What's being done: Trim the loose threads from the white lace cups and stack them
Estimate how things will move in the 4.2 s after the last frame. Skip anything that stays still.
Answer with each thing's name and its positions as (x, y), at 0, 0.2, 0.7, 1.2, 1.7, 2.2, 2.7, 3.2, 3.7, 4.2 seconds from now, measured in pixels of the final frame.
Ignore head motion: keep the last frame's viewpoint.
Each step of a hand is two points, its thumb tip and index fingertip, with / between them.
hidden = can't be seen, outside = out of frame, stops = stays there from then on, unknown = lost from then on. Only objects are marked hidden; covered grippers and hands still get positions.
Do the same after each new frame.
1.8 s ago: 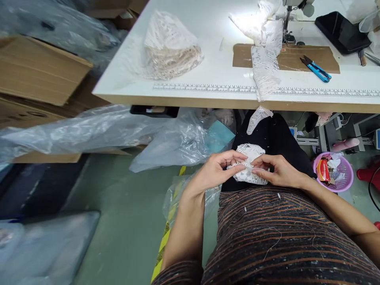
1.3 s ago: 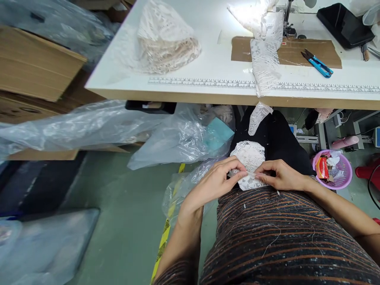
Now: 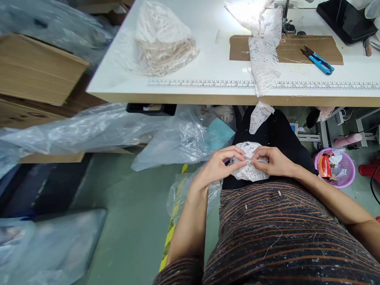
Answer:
small white lace piece: hidden hidden hidden hidden hidden (270, 154) (280, 147) (294, 142) stops
left hand: (247, 162)/(245, 164) (245, 161)/(241, 163) (245, 163)/(241, 164) (247, 161)/(242, 155) (246, 179)/(245, 181) (245, 184)/(243, 184) (250, 151)/(246, 151) (252, 153)/(247, 152) (250, 145)/(247, 142) (248, 145)/(247, 147)
right hand: (251, 163)/(252, 166) (251, 162)/(250, 164) (249, 161)/(250, 163) (247, 161)/(253, 158) (253, 177)/(256, 178) (271, 144)/(272, 138) (294, 140)/(291, 136) (253, 155)/(247, 152) (256, 146)/(255, 148) (256, 148)/(257, 150)

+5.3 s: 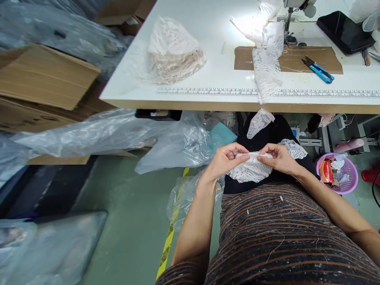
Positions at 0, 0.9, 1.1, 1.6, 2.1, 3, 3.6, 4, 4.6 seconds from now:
blue thread snips: (319, 70) (319, 70) (319, 70) (319, 70) (319, 70) (319, 70) (317, 63) (339, 40) (275, 142)
white lace cup: (251, 168) (257, 154) (253, 156) (312, 112) (350, 77) (366, 75) stops
white lace cup piece: (259, 123) (259, 123) (259, 123) (259, 123) (264, 122) (279, 119) (251, 154) (249, 154) (260, 161)
chain of white lace pieces: (265, 32) (265, 32) (265, 32) (265, 32) (265, 32) (275, 30) (270, 35) (265, 27) (258, 21)
left hand: (253, 157)/(247, 155) (247, 154)/(245, 148) (242, 150)/(240, 146) (246, 131)/(244, 126) (263, 119)/(259, 116) (256, 116)/(261, 118) (260, 144)/(255, 137) (255, 147)/(251, 145) (260, 143)/(261, 136)
right hand: (254, 160)/(260, 157) (267, 142)/(267, 139) (265, 144)/(265, 144) (319, 94)/(316, 90) (379, 48)/(374, 45) (257, 145)/(271, 139) (309, 67)/(312, 71) (329, 42)/(313, 61) (260, 147)/(262, 150)

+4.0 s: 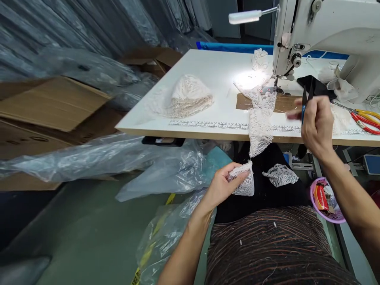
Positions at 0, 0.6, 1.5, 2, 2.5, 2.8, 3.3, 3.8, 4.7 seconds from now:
blue thread snips: (305, 103) (267, 168) (258, 161) (259, 163) (271, 178) (266, 184) (259, 178) (266, 175) (259, 175)
white lace cup piece: (244, 180) (256, 185) (245, 175) (245, 176) hidden hidden hidden hidden hidden
white lace cup piece: (260, 136) (260, 136) (260, 136) (260, 136) (259, 150) (249, 176) (244, 183) (256, 187) (247, 190)
chain of white lace pieces: (258, 89) (253, 92) (253, 92) (253, 92) (253, 90) (251, 98) (256, 93) stops
left hand: (249, 173)/(246, 171) (254, 170)/(255, 163) (253, 165)/(253, 165) (253, 164)/(251, 165) (257, 173)/(252, 180) (245, 203)/(241, 212) (250, 199)/(244, 210) (256, 176)/(252, 179) (254, 176)/(249, 180)
right hand: (299, 103)/(291, 110) (254, 173)/(256, 176) (253, 158)/(260, 170) (255, 159)/(259, 171) (257, 177)/(257, 183) (250, 184)/(257, 194) (246, 181)/(255, 189) (255, 176)/(258, 184) (250, 172)/(256, 183)

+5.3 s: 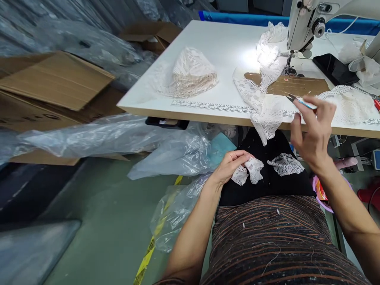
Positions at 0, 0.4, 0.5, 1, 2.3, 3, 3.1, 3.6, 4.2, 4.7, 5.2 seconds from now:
white lace cup piece: (255, 169) (258, 165) (262, 165) (265, 167) (260, 183) (259, 177) (259, 178) (257, 176) (254, 176) (257, 174) (257, 176)
left hand: (254, 156)/(254, 161) (245, 154)/(248, 150) (246, 163)/(246, 153) (246, 174)/(249, 160) (261, 174)/(259, 175) (256, 167)/(249, 167) (257, 166)/(248, 165) (256, 167)/(247, 152) (254, 165)/(248, 155) (250, 173)/(248, 159) (251, 171)/(247, 169)
right hand: (292, 119)/(285, 111) (256, 158)/(257, 161) (260, 156)/(261, 158) (262, 160)/(263, 153) (258, 178)/(260, 180) (260, 167)/(262, 169) (260, 167)/(263, 168) (262, 164)/(262, 161) (258, 170)/(257, 162) (262, 165)/(259, 163) (260, 167)/(256, 166)

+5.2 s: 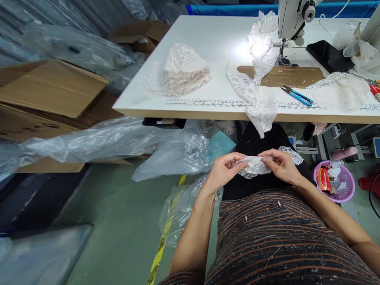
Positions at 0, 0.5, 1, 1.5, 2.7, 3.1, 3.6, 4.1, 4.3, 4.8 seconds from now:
white lace cup piece: (254, 166) (252, 167) (252, 166) (253, 166) (253, 168) (254, 168) (252, 167) (247, 166) stops
left hand: (250, 164)/(246, 163) (248, 163)/(246, 161) (248, 161)/(245, 159) (246, 163)/(242, 163) (247, 163)/(240, 157) (246, 163)/(238, 151) (243, 159)/(236, 149) (242, 147)/(238, 142) (234, 148)/(234, 148) (226, 156)/(226, 156)

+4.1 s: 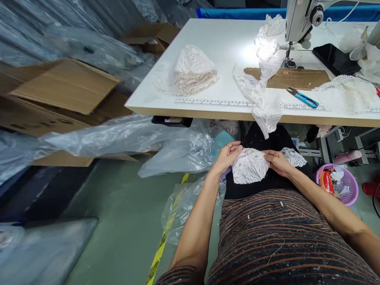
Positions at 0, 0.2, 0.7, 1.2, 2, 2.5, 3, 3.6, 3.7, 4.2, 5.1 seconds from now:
blue thread snips: (303, 98) (303, 98) (303, 98) (302, 96) (315, 111) (293, 132) (273, 134) (280, 168) (271, 152) (262, 148) (271, 135)
white lace cup piece: (267, 114) (267, 114) (267, 114) (267, 114) (267, 114) (267, 114) (266, 111) (254, 173) (258, 165) (253, 166) (254, 164)
white lace cup piece: hidden hidden hidden (248, 83) (248, 83) (248, 83) (248, 83) (248, 83) (248, 83) (248, 83) (254, 129)
chain of white lace pieces: (267, 63) (267, 63) (267, 63) (267, 63) (267, 63) (267, 63) (263, 53) (263, 68) stops
left hand: (246, 146)/(241, 141) (238, 147)/(238, 147) (230, 155)/(230, 155) (237, 147)/(235, 144) (241, 165)/(241, 159) (237, 166)/(240, 156) (244, 142)/(246, 136) (256, 159)/(253, 161) (257, 157)/(254, 157) (256, 154)/(259, 154) (259, 153)/(259, 156)
right hand: (259, 154)/(258, 154) (260, 156)/(259, 154) (264, 157)/(262, 153) (297, 98)/(294, 91) (314, 103)/(316, 105) (282, 132)/(280, 133) (261, 132)/(261, 136) (261, 170)/(263, 176) (268, 151)/(267, 166) (256, 144)/(261, 158) (258, 134)/(262, 133)

